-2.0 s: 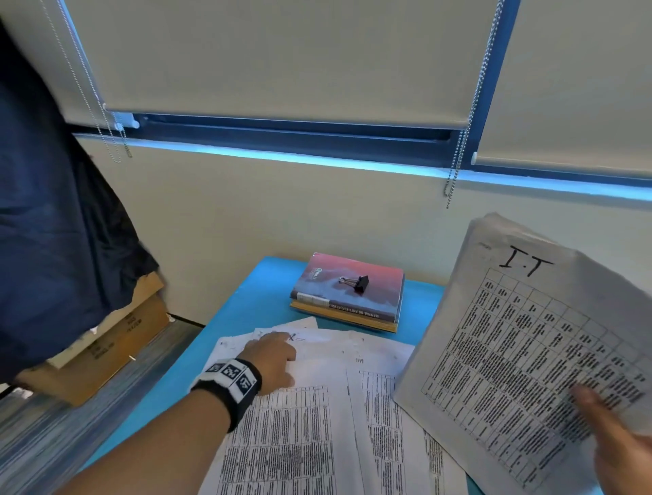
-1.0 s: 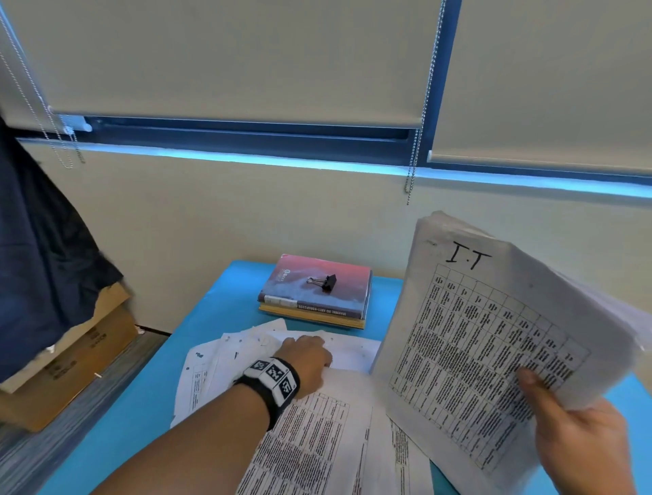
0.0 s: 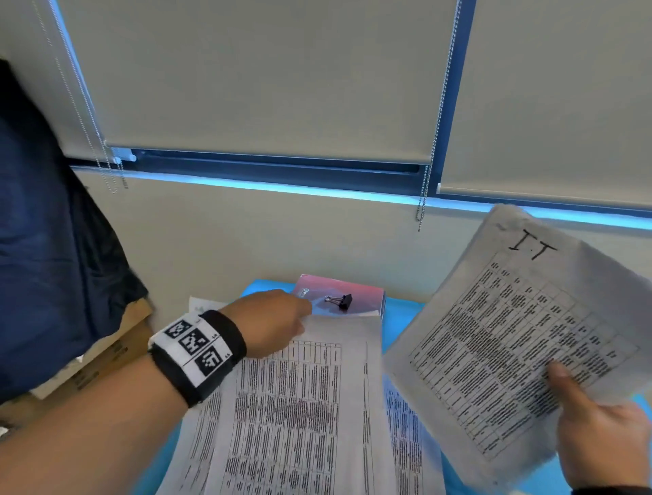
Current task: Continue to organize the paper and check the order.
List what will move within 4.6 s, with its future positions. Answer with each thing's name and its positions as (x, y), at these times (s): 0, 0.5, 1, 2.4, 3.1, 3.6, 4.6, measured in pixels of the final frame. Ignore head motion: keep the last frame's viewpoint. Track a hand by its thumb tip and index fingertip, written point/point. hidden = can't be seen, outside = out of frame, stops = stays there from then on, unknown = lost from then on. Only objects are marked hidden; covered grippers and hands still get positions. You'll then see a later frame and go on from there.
thick stack of printed papers: (514, 347) (428, 303) (405, 352) (377, 366) (372, 376) (370, 372) hidden
printed sheets marked I.T: (290, 408) (358, 384) (356, 382) hidden hidden hidden hidden
left hand: (301, 323)/(293, 328) (378, 291)/(376, 288) (380, 282)/(369, 285) (330, 362)/(329, 351) (312, 365)/(315, 341) (326, 357)/(331, 356) unknown
right hand: (552, 360)/(550, 363) (422, 382)/(429, 403) (411, 371)/(416, 356) (418, 360)/(431, 335) (449, 388)/(442, 362) (415, 376)/(411, 355) unknown

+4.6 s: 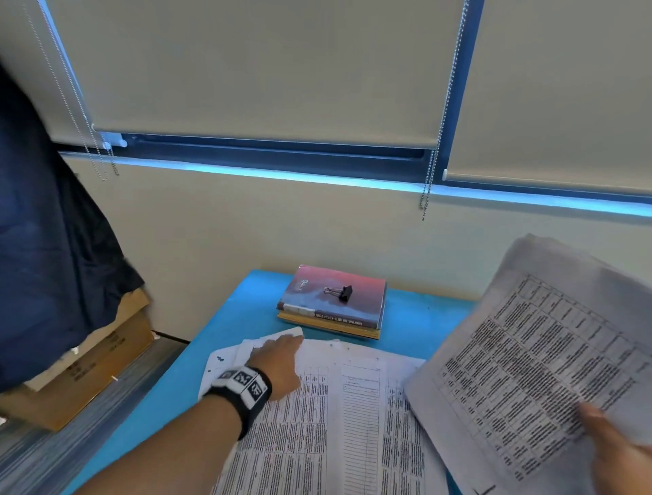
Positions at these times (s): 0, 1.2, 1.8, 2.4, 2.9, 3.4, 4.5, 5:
thick stack of printed papers: hidden (552, 412) (537, 407) (536, 408) (536, 403) (538, 403) (433, 283) (398, 359)
printed sheets marked H.R: hidden (328, 453) (307, 461) (343, 457) (343, 449) (338, 442) (393, 443) (422, 435)

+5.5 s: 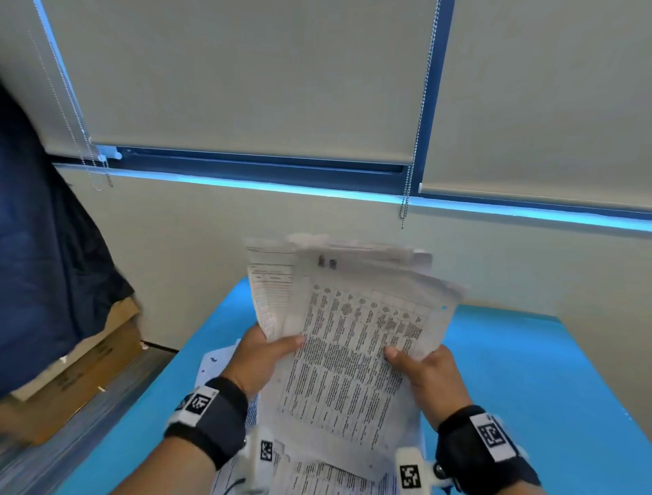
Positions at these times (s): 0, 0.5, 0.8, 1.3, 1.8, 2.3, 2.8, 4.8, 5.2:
thick stack of printed papers: (348, 352) (347, 331) (350, 342) (349, 339) (349, 344) (510, 370) hidden hidden hidden
left hand: (301, 338)/(302, 317) (293, 307)/(301, 296) (299, 316)/(298, 303) (308, 313)/(306, 297) (306, 343)/(308, 332) (325, 405)/(327, 390) unknown
right hand: (389, 351)/(386, 334) (388, 308)/(386, 303) (389, 324)/(394, 317) (391, 322)/(395, 317) (375, 360)/(371, 355) (545, 398)/(545, 414) unknown

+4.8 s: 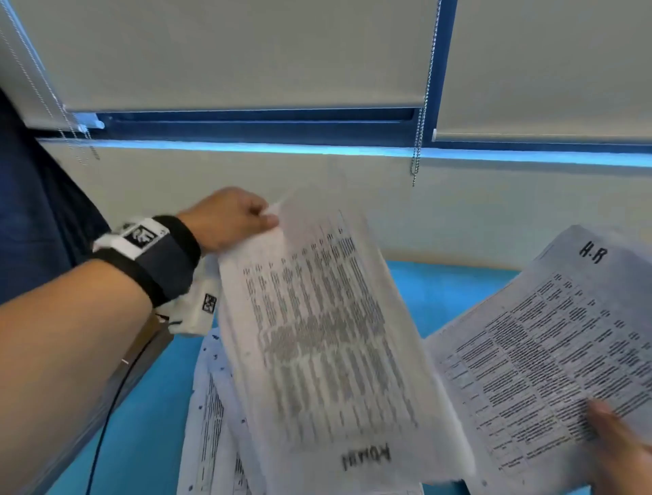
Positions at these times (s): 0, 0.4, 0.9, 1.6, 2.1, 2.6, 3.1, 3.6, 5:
thick stack of printed papers: hidden hidden hidden (518, 277) (514, 274) (390, 305) (351, 337) (354, 340) (329, 299)
printed sheets marked ADMIN: hidden hidden hidden (237, 366) (202, 271) (330, 391) (305, 380) hidden hidden

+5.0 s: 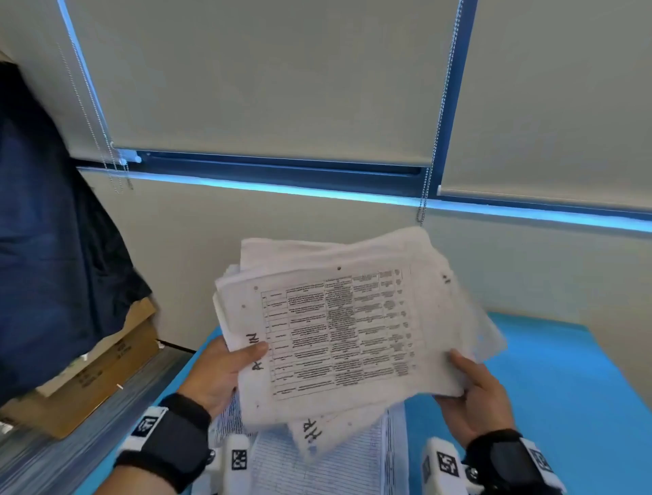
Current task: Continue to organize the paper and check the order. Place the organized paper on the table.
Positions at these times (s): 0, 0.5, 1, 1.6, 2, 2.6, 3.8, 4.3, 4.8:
thick stack of printed papers: (346, 329) (358, 343) (357, 373) (359, 377) (358, 372) (367, 335) (336, 332) (344, 340) (351, 327)
left hand: (276, 350)/(274, 327) (280, 358)/(274, 334) (265, 327)/(265, 326) (296, 373)/(279, 353) (292, 355)/(286, 341) (299, 355)/(301, 335) (282, 315)/(291, 307) (298, 330)/(295, 333) (317, 311)/(311, 302)
right hand: (445, 354)/(440, 337) (445, 356)/(443, 337) (434, 360)/(466, 313) (436, 368)/(437, 352) (426, 365)/(430, 346) (417, 350)/(410, 335) (381, 318)/(379, 308) (385, 319)/(390, 318) (385, 311)/(387, 318)

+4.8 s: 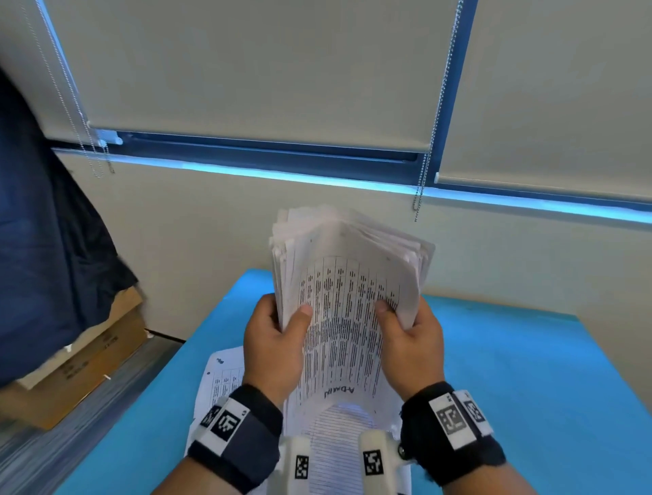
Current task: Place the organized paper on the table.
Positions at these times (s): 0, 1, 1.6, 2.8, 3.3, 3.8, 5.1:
thick stack of printed papers: (344, 322) (432, 324) (516, 362) (513, 357) (507, 361) (509, 363) (537, 359)
sheets with fine table grid: (334, 449) (334, 449) (357, 407) (304, 398) (294, 393) (275, 343) (424, 384)
left hand: (309, 305)/(303, 296) (295, 361)/(294, 354) (313, 367)/(332, 334) (251, 351)/(250, 356) (262, 357)/(261, 354) (215, 278)/(213, 285) (328, 342)/(327, 347)
right hand: (381, 305)/(383, 312) (460, 341)/(457, 353) (540, 383)/(544, 393) (534, 377)/(535, 382) (529, 378)/(534, 385) (531, 381)/(534, 387) (543, 394)/(546, 400)

